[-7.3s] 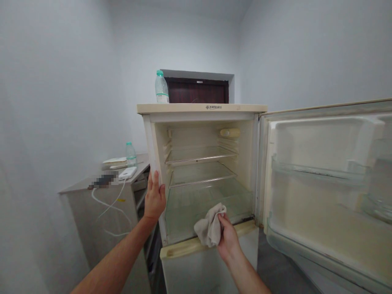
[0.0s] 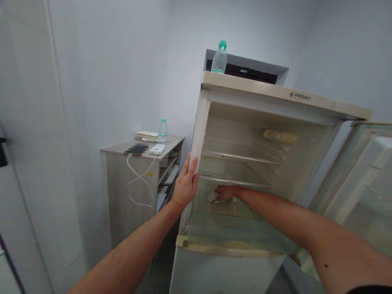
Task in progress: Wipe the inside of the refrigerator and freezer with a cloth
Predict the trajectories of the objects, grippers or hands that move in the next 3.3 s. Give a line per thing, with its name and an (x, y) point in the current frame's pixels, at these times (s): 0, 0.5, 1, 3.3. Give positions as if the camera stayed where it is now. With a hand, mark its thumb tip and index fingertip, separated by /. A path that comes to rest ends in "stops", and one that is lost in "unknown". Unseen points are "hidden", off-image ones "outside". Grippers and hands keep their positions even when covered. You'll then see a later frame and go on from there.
light gray cloth: (215, 197) (228, 228) hidden (285, 228)
right hand: (219, 203)/(217, 197) (231, 233)/(230, 229) unknown

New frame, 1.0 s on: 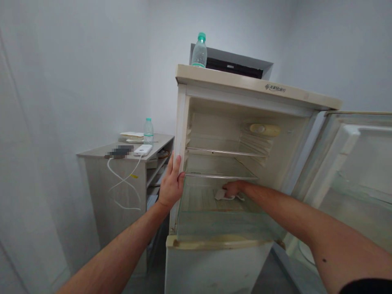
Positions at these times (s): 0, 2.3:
left hand: (182, 173)/(178, 157) (188, 246)/(205, 234)

